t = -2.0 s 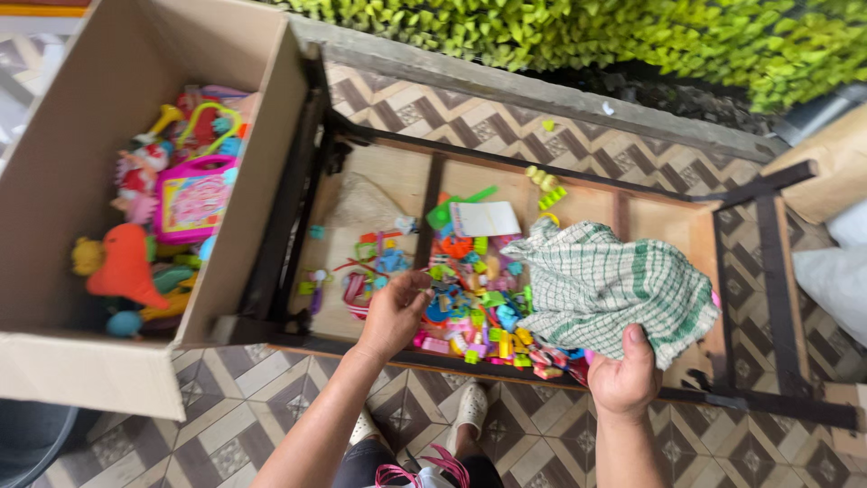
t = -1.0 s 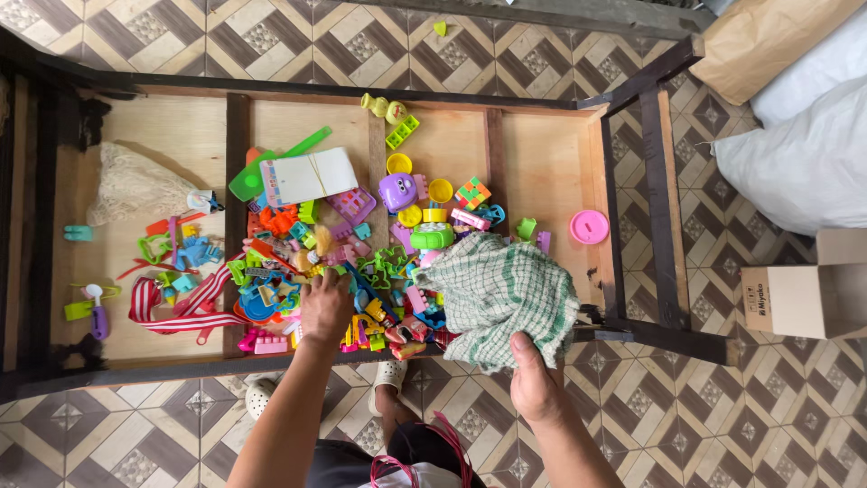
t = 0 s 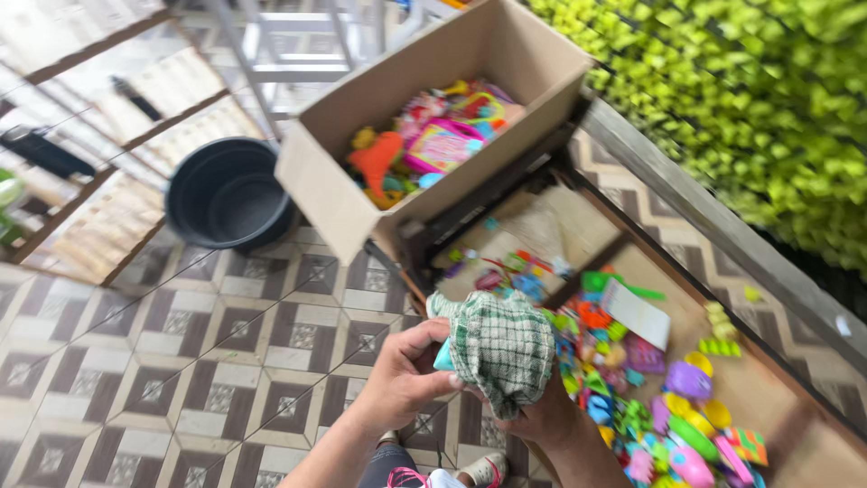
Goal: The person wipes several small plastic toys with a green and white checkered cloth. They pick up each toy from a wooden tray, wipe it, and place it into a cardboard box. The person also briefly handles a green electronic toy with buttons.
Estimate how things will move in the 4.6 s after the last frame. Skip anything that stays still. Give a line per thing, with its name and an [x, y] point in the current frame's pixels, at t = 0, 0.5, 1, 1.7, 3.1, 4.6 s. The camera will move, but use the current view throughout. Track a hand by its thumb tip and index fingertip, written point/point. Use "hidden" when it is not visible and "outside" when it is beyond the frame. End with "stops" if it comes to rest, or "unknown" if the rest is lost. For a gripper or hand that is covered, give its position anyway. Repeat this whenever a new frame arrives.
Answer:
green and white checkered cloth: [499, 348] [338, 362] [356, 427] [406, 462] [267, 472] [293, 472]
small turquoise building block: [444, 357] [280, 368] [307, 426] outside outside outside
left hand: [466, 379]/[471, 338] [307, 379]/[280, 344] [351, 454]/[329, 431] outside outside/[196, 480] outside
right hand: [472, 385]/[466, 347] [311, 387]/[297, 351] [348, 485]/[322, 435] [410, 458]/[383, 441] outside outside

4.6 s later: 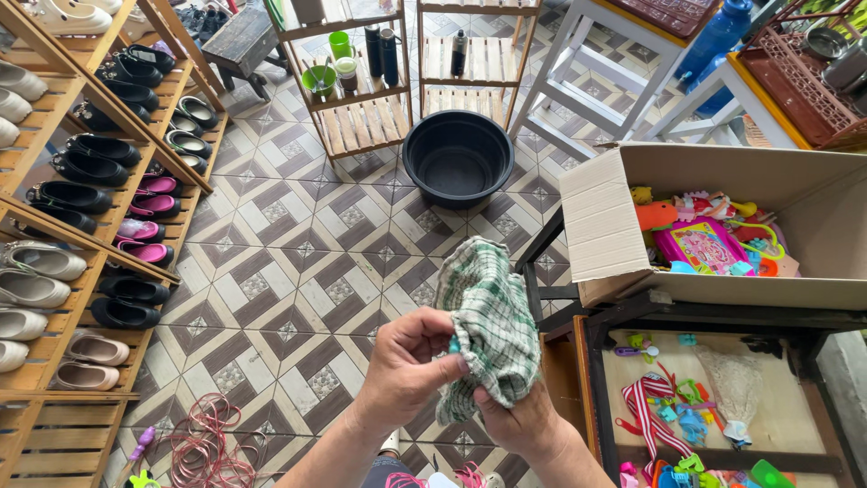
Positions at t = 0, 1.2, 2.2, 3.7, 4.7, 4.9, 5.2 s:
green and white checkered cloth: [488, 325] [494, 334] [445, 299] [656, 393] [719, 380] [755, 424] outside
small turquoise building block: [455, 346] [460, 351] [416, 326] [656, 382] [662, 204] hidden hidden
left hand: [464, 358]/[462, 326] [467, 374]/[455, 343] [423, 337]/[422, 309] [651, 409]/[686, 398] [667, 177]/[673, 169] [694, 222]/[701, 217] [721, 372]/[731, 369]
right hand: [473, 388]/[469, 344] [485, 413]/[484, 362] [430, 368]/[422, 317] [657, 383]/[640, 370] [769, 399]/[771, 387] [815, 458]/[821, 445] outside

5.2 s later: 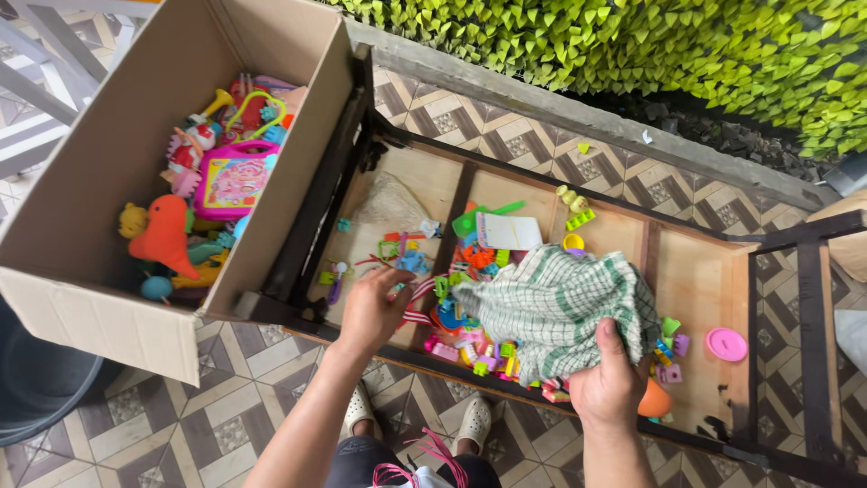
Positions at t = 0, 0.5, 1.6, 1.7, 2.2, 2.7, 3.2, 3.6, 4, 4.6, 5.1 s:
green and white checkered cloth: [562, 309] [642, 320] [609, 327] [587, 330] outside outside outside outside outside outside outside
small pink building block: [444, 351] [466, 343] [467, 332] [462, 340] outside outside outside outside outside outside outside
left hand: [409, 288]/[410, 276] [461, 347]/[464, 332] [475, 335]/[461, 316] [470, 342]/[454, 322] outside outside outside outside outside outside outside
right hand: [605, 324]/[615, 289] [661, 331]/[662, 295] [626, 349]/[615, 311] [614, 363]/[593, 318] outside outside outside outside outside outside outside

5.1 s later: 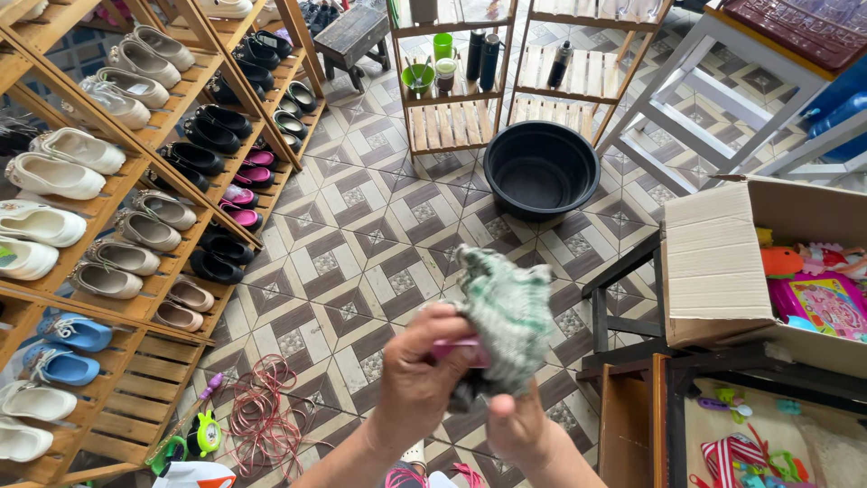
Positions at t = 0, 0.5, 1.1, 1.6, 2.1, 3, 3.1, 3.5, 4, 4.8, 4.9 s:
green and white checkered cloth: [503, 319] [534, 361] [614, 379] [615, 373] [590, 365] [524, 341] [541, 358] [657, 384] [815, 438] [803, 382] [799, 376]
small pink building block: [461, 351] [488, 370] [568, 392] [580, 397] [564, 376] [540, 378] [547, 378] [648, 391] [815, 445] [760, 196] [759, 201]
left hand: [480, 353]/[475, 321] [507, 370]/[487, 306] [588, 394]/[571, 331] [598, 385]/[590, 381] [560, 361]/[562, 355] [531, 375]/[539, 365] [539, 378]/[548, 367] [631, 389]/[637, 382] [794, 459]/[801, 453] [743, 211]/[755, 192] [757, 225]/[760, 215]
right hand: [503, 406]/[469, 334] [518, 424]/[506, 351] [592, 465]/[584, 371] [607, 430]/[587, 379] [570, 398]/[563, 367] [545, 363]/[529, 347] [551, 366]/[539, 351] [642, 400]/[649, 380] [816, 482]/[795, 436] [803, 386]/[824, 381] [803, 388]/[828, 383]

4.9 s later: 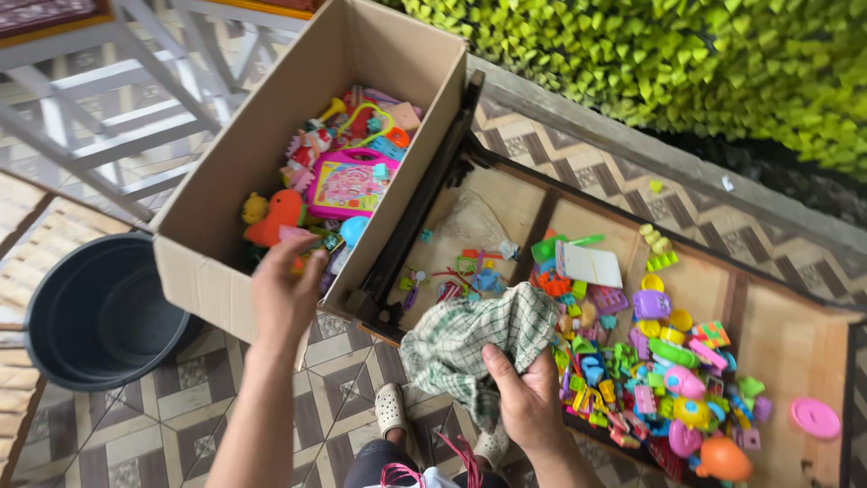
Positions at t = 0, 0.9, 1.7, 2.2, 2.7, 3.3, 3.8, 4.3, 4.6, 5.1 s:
green and white checkered cloth: [477, 342] outside outside outside [838, 414] outside outside outside [837, 406] [734, 397]
round pink and blue toy: [684, 382] [684, 382] [684, 382] [707, 369] [737, 352] [813, 351] outside [844, 410] [760, 415] [648, 405]
left hand: [321, 253]/[313, 238] outside [715, 428]/[715, 398] [689, 405]/[715, 389] [746, 327]/[756, 335] [840, 364]/[832, 349] outside outside [820, 433]/[788, 393] [703, 411]/[686, 376]
right hand: [488, 348]/[490, 318] outside outside outside [843, 432]/[847, 418] outside outside outside [846, 434]/[840, 410] [742, 426]/[746, 395]

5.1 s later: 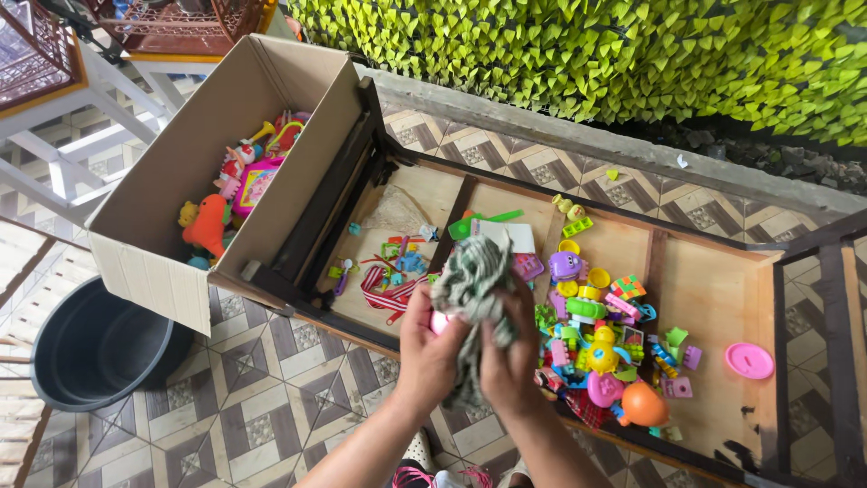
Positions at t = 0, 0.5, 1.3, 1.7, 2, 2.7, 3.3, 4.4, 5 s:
green and white checkered cloth: [475, 291] [473, 300] [601, 326] [657, 320] [646, 322] [612, 338] [456, 340] [537, 340] [551, 332]
round pink and blue toy: [439, 320] [434, 320] [599, 340] [663, 346] [608, 352] [602, 366] [432, 357] [500, 344] [514, 350]
left hand: [471, 314]/[461, 287] [458, 323]/[458, 295] [621, 360]/[595, 317] [681, 355]/[658, 322] [642, 332]/[626, 313] [619, 382]/[605, 334] [474, 374]/[393, 308] [524, 365]/[483, 307] [542, 350]/[491, 311]
right hand: [483, 315]/[487, 288] [475, 334]/[488, 307] [641, 309]/[614, 299] [687, 292]/[655, 282] [661, 342]/[667, 309] [605, 311]/[593, 293] [457, 336]/[454, 310] [529, 310]/[519, 293] [553, 319]/[543, 306]

